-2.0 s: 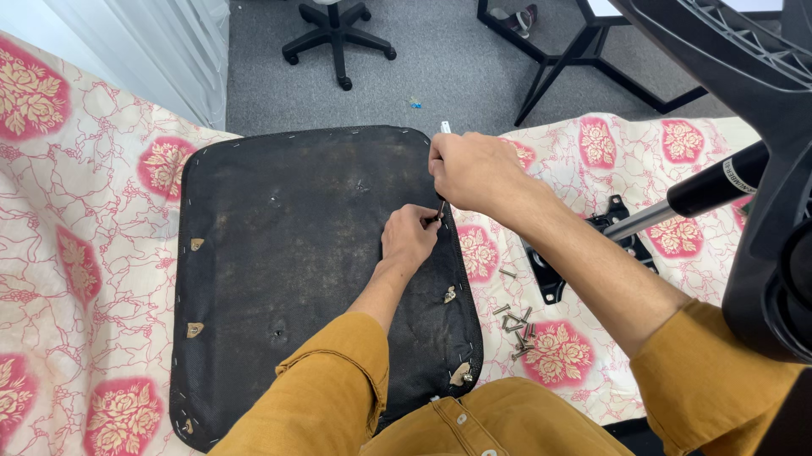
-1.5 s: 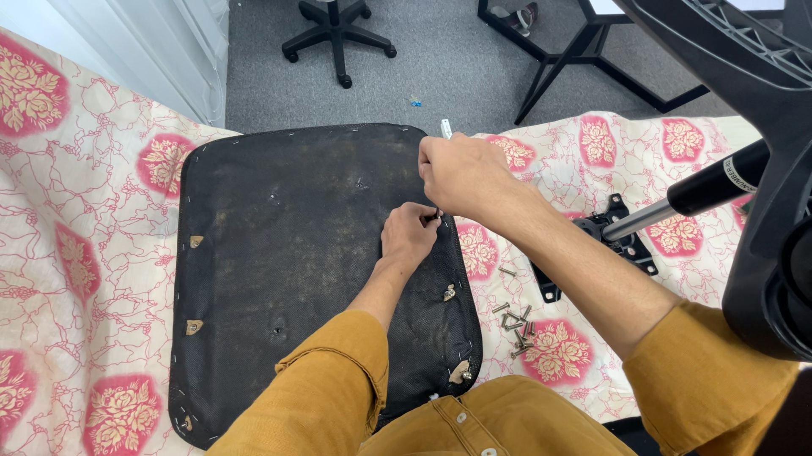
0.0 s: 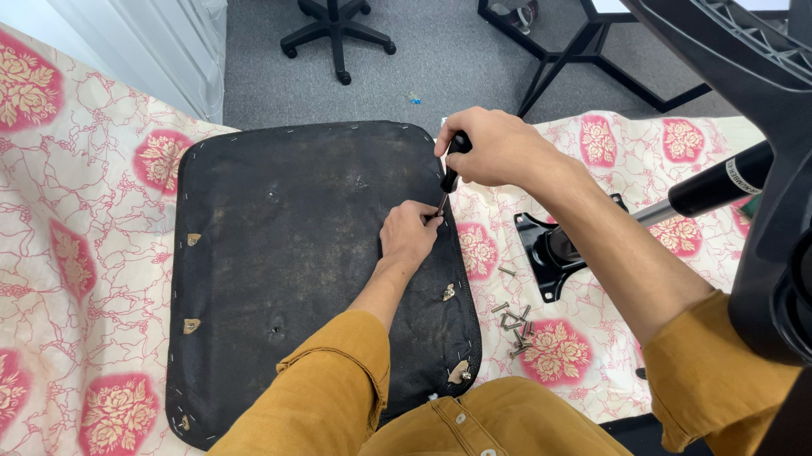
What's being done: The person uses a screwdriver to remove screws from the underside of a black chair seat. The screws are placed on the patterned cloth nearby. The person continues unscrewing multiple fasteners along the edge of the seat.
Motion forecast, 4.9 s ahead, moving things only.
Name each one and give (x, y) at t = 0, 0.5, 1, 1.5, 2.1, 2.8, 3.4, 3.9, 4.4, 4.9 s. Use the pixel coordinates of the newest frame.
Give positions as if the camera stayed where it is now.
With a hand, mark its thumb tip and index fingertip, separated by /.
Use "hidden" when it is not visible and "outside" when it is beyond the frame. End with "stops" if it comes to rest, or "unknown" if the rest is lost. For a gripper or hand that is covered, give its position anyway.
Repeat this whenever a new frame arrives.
black-handled screwdriver: (449, 181) (455, 187) (455, 184) (455, 183) (453, 187) (451, 190) (455, 192) (454, 189) (452, 189) (451, 202)
right hand: (463, 162)/(451, 157) (444, 146)/(470, 171) (454, 148)/(462, 155) (463, 160)/(450, 164) (471, 176)/(449, 170) (461, 165)/(446, 164) (456, 173)/(463, 172) (447, 153)/(462, 158) (472, 180)/(446, 177) (437, 200)/(462, 185)

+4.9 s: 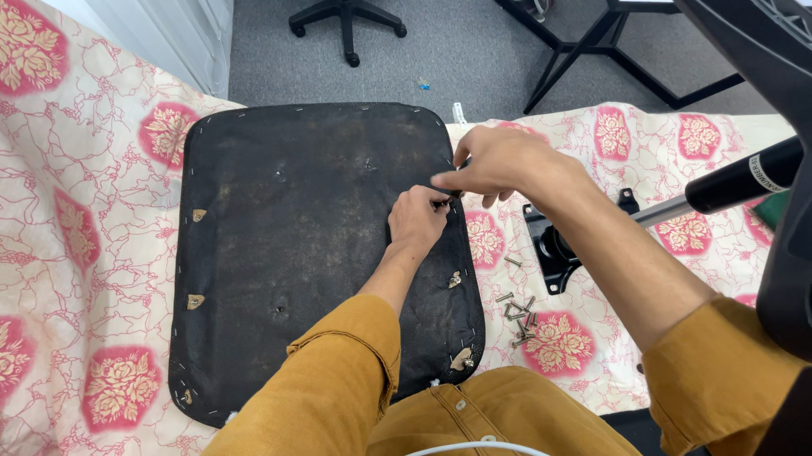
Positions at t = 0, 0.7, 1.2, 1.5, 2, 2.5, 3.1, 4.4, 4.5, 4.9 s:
black-handled screwdriver: (459, 185) (462, 180) (467, 168) (467, 170) (465, 169) (456, 175) (469, 162) (455, 174) stops
right hand: (446, 183)/(471, 168) (453, 158)/(476, 168) (481, 156)/(471, 151) (466, 142)/(482, 143) (491, 166)/(476, 144) (457, 161)/(469, 147) (470, 131)/(476, 131) (447, 141)/(461, 137) (463, 141)/(459, 137) (468, 155)/(462, 158)

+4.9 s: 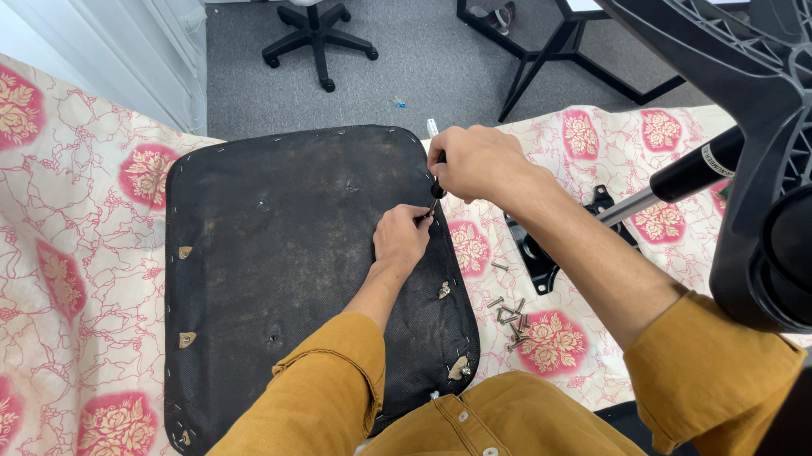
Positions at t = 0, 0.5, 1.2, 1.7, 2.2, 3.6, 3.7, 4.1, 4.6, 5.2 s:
black-handled screwdriver: (438, 189) (434, 195) (426, 210) (433, 189) (441, 188) (434, 189) (435, 187) (436, 195) (435, 194) (442, 187)
left hand: (428, 218)/(426, 210) (432, 216)/(425, 213) (428, 222)/(425, 217) (429, 215)/(423, 212) (430, 219)/(425, 215) (426, 237)/(422, 212) (426, 238)/(422, 214) (425, 236)/(423, 214) (424, 226)/(424, 216) (426, 227)/(425, 216)
right hand: (444, 170)/(438, 174) (419, 178)/(430, 176) (419, 179)/(417, 178) (410, 146)/(449, 159) (453, 176)/(444, 175) (453, 177)/(431, 175) (458, 177)/(433, 177) (418, 163)/(451, 183) (446, 179)/(432, 180) (457, 174)/(439, 160)

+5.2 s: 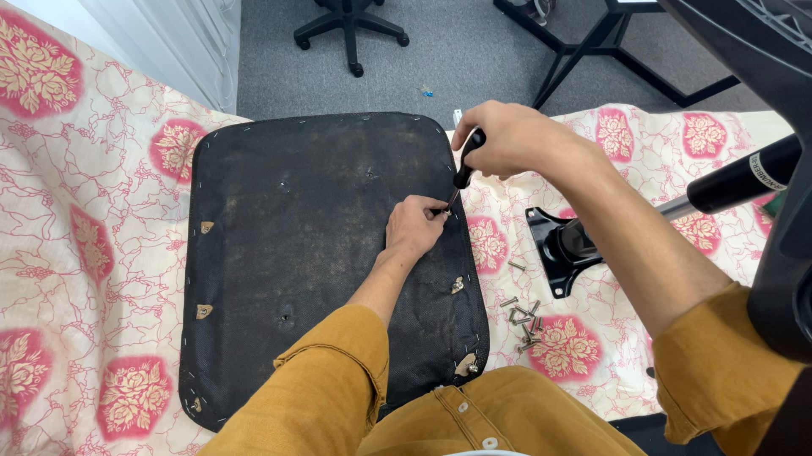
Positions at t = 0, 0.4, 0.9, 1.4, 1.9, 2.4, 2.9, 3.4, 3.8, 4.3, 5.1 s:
right hand: (479, 163)/(461, 148) (458, 155)/(461, 157) (468, 156)/(465, 147) (447, 152)/(459, 154) (455, 161)/(462, 157) (451, 142)/(472, 155) (473, 171)/(465, 169) (466, 164)/(468, 149) (456, 159)/(460, 160) (470, 171)/(458, 160) (474, 168)/(454, 166)

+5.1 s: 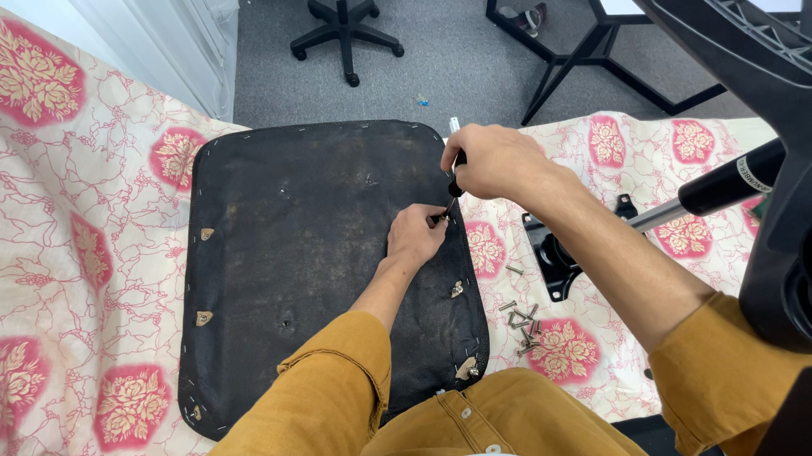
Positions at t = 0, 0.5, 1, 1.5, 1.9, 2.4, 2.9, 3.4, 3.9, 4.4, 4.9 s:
right hand: (475, 177)/(455, 174) (446, 166)/(467, 171) (471, 169)/(466, 167) (478, 170)/(466, 157) (458, 175)/(456, 173) (477, 173)/(462, 156) (465, 172)/(465, 171) (475, 179)/(461, 170) (447, 168)/(467, 172) (473, 185)/(459, 181) (455, 165)/(477, 169)

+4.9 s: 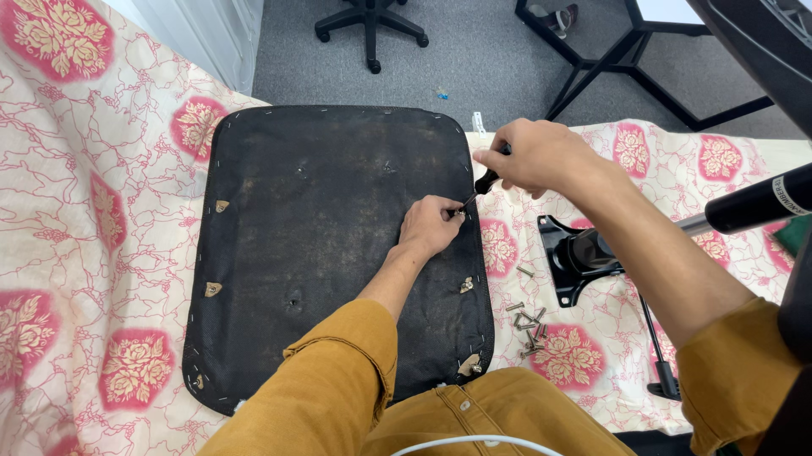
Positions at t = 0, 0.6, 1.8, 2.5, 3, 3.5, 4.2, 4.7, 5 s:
black-handled screwdriver: (485, 182) (468, 186) (471, 185) (492, 183) (516, 233) (510, 268) (500, 276) (494, 280) (489, 277)
left hand: (460, 219)/(460, 208) (460, 220)/(457, 207) (460, 220)/(456, 207) (461, 227)/(457, 210) (478, 295)/(466, 268) (470, 291)/(465, 282) stops
right hand: (480, 157)/(501, 163) (480, 173)/(469, 176) (482, 175)/(472, 168) (502, 157)/(513, 167) (536, 228)/(534, 204) (532, 270)/(529, 242) (500, 259)/(527, 268) (511, 277)/(499, 271) (493, 263)/(496, 259)

